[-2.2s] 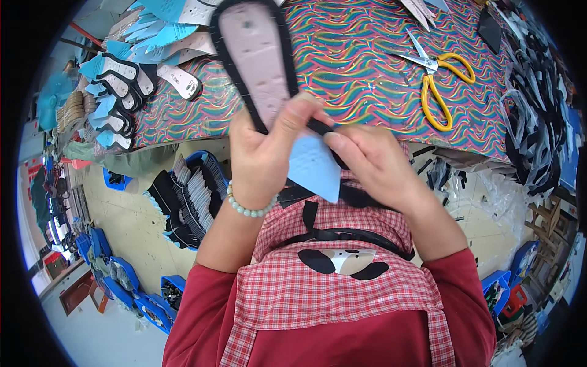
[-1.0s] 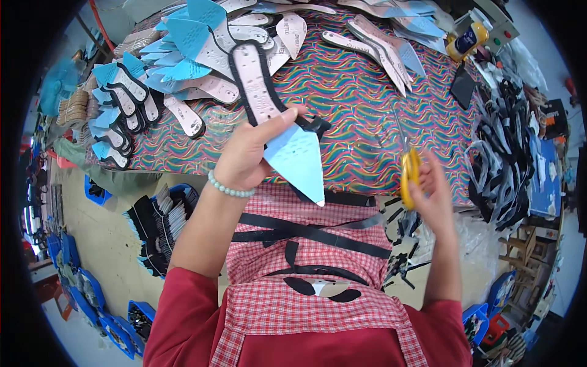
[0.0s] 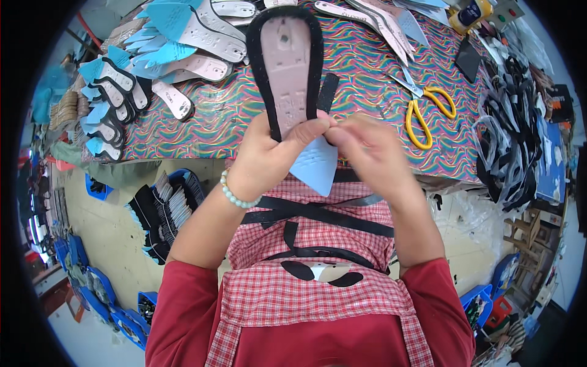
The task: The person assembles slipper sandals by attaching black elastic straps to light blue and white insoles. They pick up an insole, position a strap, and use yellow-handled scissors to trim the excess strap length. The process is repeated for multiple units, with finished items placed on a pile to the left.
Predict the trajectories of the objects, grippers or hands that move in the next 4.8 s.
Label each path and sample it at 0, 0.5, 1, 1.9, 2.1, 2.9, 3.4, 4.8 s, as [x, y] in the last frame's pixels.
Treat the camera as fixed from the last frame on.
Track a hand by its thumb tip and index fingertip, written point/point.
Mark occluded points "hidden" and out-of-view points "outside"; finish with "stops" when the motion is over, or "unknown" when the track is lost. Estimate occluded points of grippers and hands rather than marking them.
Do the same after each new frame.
pink insole with light blue toe: [295, 103] [278, 147] [251, 158] hidden hidden hidden hidden hidden
pink insole with light blue toe: [362, 18] [362, 18] [362, 18] [376, 24] [392, 4] [300, 119] [269, 139] [275, 101]
pink insole with light blue toe: [393, 17] [393, 17] [393, 17] [393, 17] [412, 3] [402, 21] stops
black elastic strap: [327, 94] [327, 94] [327, 94] [347, 127] [366, 133] [348, 158] [315, 164] [321, 126]
left hand: [314, 118]/[320, 118] [190, 86]/[272, 44] [177, 165]/[199, 115] [349, 30]/[358, 15] [358, 3]/outside [291, 136]/[299, 122] [288, 141]/[286, 122] [299, 100]/[302, 86]
right hand: [342, 145]/[339, 138] [326, 164]/[336, 160] [315, 151]/[310, 140] [357, 103]/[357, 90] [368, 112]/[361, 102] [329, 139]/[323, 131] [315, 139]/[319, 128] [313, 144]/[323, 140]

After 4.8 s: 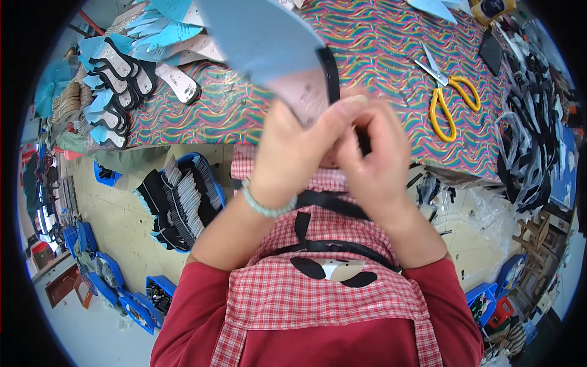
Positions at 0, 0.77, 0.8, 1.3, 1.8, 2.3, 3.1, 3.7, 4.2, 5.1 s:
pink insole with light blue toe: [289, 78] [226, 97] [223, 97] [279, 72] [369, 139] [306, 140] [302, 150] [296, 131] [294, 110] [285, 91]
yellow-handled scissors: [444, 87] [444, 87] [444, 87] [444, 87] [444, 87] [444, 87] [444, 87] [444, 87] [448, 89] [405, 140]
black elastic strap: [344, 110] [321, 125] [317, 123] [350, 83] [378, 142] [338, 110] [335, 154] [323, 139] [347, 121] [350, 90]
left hand: [317, 80]/[319, 65] [256, 74]/[295, 93] [240, 72]/[280, 87] [292, 115]/[308, 97] [341, 172]/[339, 155] [326, 125]/[333, 96] [283, 121]/[312, 129] [328, 145]/[342, 129] [310, 119]/[323, 114] [305, 80]/[330, 87]
right hand: [331, 130]/[343, 126] [339, 132]/[338, 97] [333, 136]/[335, 104] [354, 119]/[362, 97] [385, 158]/[382, 105] [328, 152]/[342, 141] [355, 152]/[341, 153] [337, 164]/[329, 160] [451, 108]/[464, 84] [401, 158]/[416, 112]

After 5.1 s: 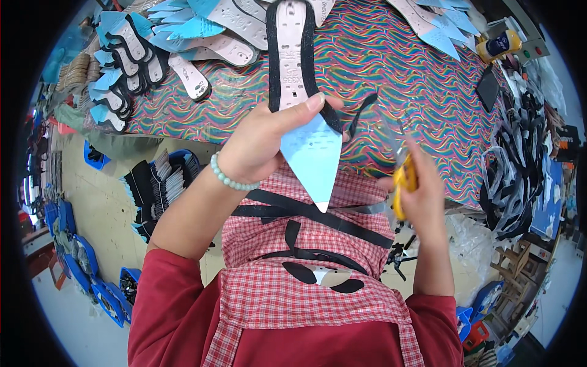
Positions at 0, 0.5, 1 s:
pink insole with light blue toe: [301, 106] [309, 138] [325, 167]
yellow-handled scissors: [401, 165] [427, 116] [427, 116]
left hand: [322, 99]/[341, 108] [260, 68]/[333, 46] [278, 39]/[382, 66]
right hand: [393, 180]/[412, 140] [345, 172]/[352, 169] [311, 220]/[302, 231]

